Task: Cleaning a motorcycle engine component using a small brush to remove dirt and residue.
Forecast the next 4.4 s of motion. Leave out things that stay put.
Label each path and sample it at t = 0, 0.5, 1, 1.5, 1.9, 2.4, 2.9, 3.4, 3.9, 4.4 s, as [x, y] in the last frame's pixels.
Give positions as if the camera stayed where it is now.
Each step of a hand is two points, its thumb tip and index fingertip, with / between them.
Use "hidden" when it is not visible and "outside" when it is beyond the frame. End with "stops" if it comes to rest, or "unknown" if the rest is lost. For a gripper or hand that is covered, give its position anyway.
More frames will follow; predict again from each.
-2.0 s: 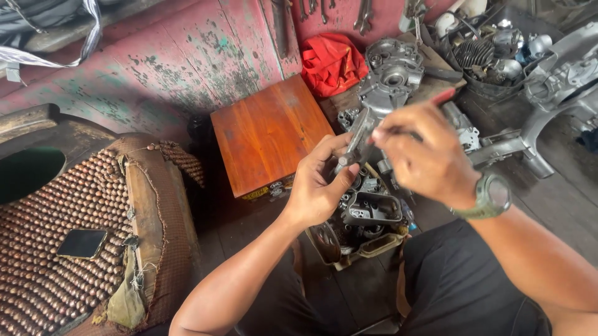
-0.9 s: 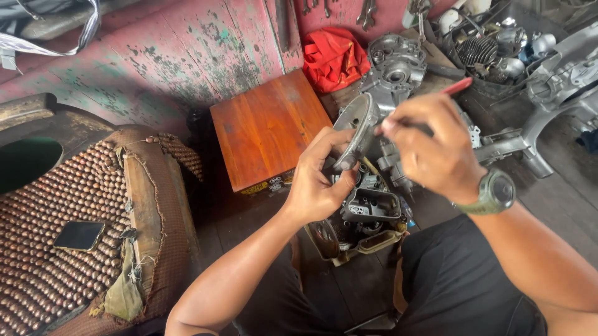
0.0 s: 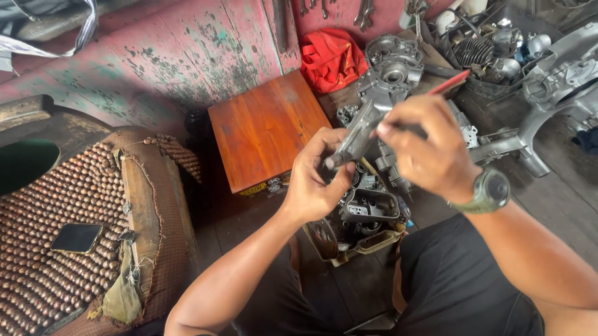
small red-handled brush: [422, 101] [430, 97] [425, 102] [449, 88] [415, 108] [432, 98] [430, 99] [412, 114] [413, 115] [420, 111]
right hand: [385, 123]/[381, 131] [397, 117]/[393, 130] [391, 126]/[382, 138] [417, 96]/[412, 109] [382, 130]/[374, 147] [395, 114]/[394, 126] [393, 118]/[391, 130] [375, 138]/[372, 153] [376, 136]/[371, 149] [386, 119]/[382, 131]

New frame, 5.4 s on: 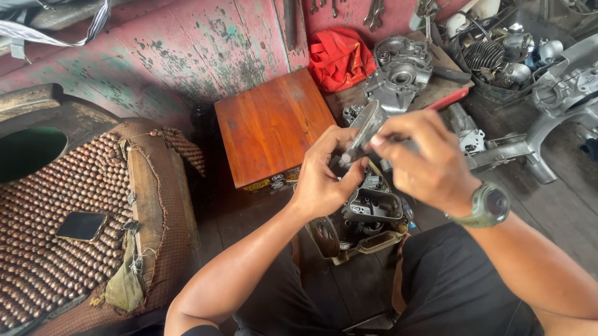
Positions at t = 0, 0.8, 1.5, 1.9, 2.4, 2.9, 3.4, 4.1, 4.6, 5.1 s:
left hand: [367, 159]/[364, 141] [366, 158]/[364, 140] [366, 159]/[363, 141] [364, 157]/[362, 140] [366, 158]/[364, 141] [366, 159]/[363, 140] [355, 150]/[362, 145] [347, 143]/[363, 145] stops

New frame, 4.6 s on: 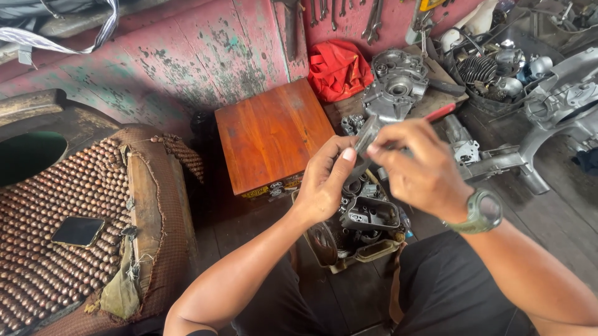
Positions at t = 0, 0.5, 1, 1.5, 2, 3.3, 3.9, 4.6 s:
round gray metal engine cover: [365, 142] [364, 141] [360, 155] stops
left hand: [350, 152]/[364, 153] [349, 151]/[364, 145] [336, 142]/[367, 139] [336, 143]/[363, 143] [331, 140]/[358, 145] [334, 146]/[360, 149] [337, 147]/[362, 149] [339, 149]/[362, 150]
right hand: [377, 145]/[372, 156] [375, 149]/[371, 163] [373, 151]/[371, 162] [380, 142]/[378, 149] [382, 138]/[381, 142] [376, 151]/[376, 156] [373, 151]/[374, 157] [380, 142]/[380, 147]

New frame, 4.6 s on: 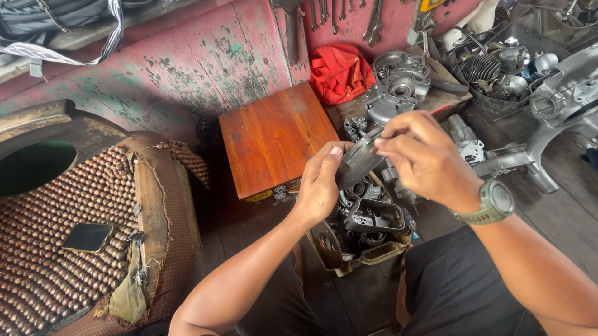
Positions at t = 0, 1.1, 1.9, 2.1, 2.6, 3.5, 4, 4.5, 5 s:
small red-handled brush: [412, 128] [406, 126] [417, 122] [429, 112] [424, 115] [413, 117] stops
right hand: [379, 145]/[380, 150] [371, 156]/[370, 162] [379, 147]/[376, 152] [390, 134]/[389, 136] [387, 134]/[386, 139] [385, 136]/[378, 140] [390, 135]/[389, 138] [382, 138]/[385, 144] [388, 133]/[387, 141]

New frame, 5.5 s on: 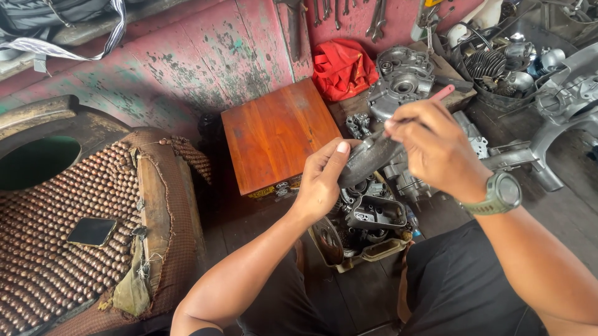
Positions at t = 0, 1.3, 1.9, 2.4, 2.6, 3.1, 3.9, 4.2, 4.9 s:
small red-handled brush: [419, 110] [422, 112] [424, 112] [417, 116] [417, 119] [416, 124] [425, 113] [426, 116] [430, 116]
left hand: [344, 147]/[367, 150] [337, 145]/[363, 150] [339, 144]/[365, 146] [343, 144]/[370, 150] [339, 142]/[365, 147] [341, 145]/[369, 151] [338, 139]/[364, 148] [336, 138]/[363, 146] [341, 140]/[364, 157]
right hand: [390, 126]/[391, 133] [393, 124]/[395, 132] [393, 125]/[396, 132] [383, 134]/[384, 143] [385, 134]/[386, 143] [382, 137]/[384, 146] [386, 132]/[395, 141] [392, 128]/[398, 141] [407, 127]/[411, 143]

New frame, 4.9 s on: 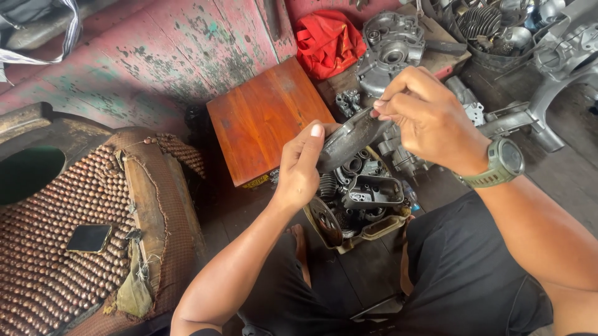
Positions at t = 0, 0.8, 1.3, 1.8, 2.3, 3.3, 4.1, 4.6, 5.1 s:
small red-handled brush: [413, 91] [401, 99] [399, 104] [410, 93] [400, 100] [407, 92] [403, 101] [390, 99] [392, 101]
left hand: [318, 126]/[346, 141] [322, 125]/[348, 138] [322, 127]/[347, 138] [320, 129]/[349, 137] [324, 130]/[349, 139] [317, 129]/[343, 144] [318, 124]/[349, 130] [313, 120]/[347, 125] [325, 134]/[348, 119]
right hand: [389, 105]/[395, 121] [380, 108]/[392, 130] [363, 128]/[382, 138] [385, 105]/[398, 124] [377, 114]/[386, 132] [383, 108]/[386, 119] [387, 112]/[380, 132] [358, 130]/[361, 137] [358, 129]/[357, 134]

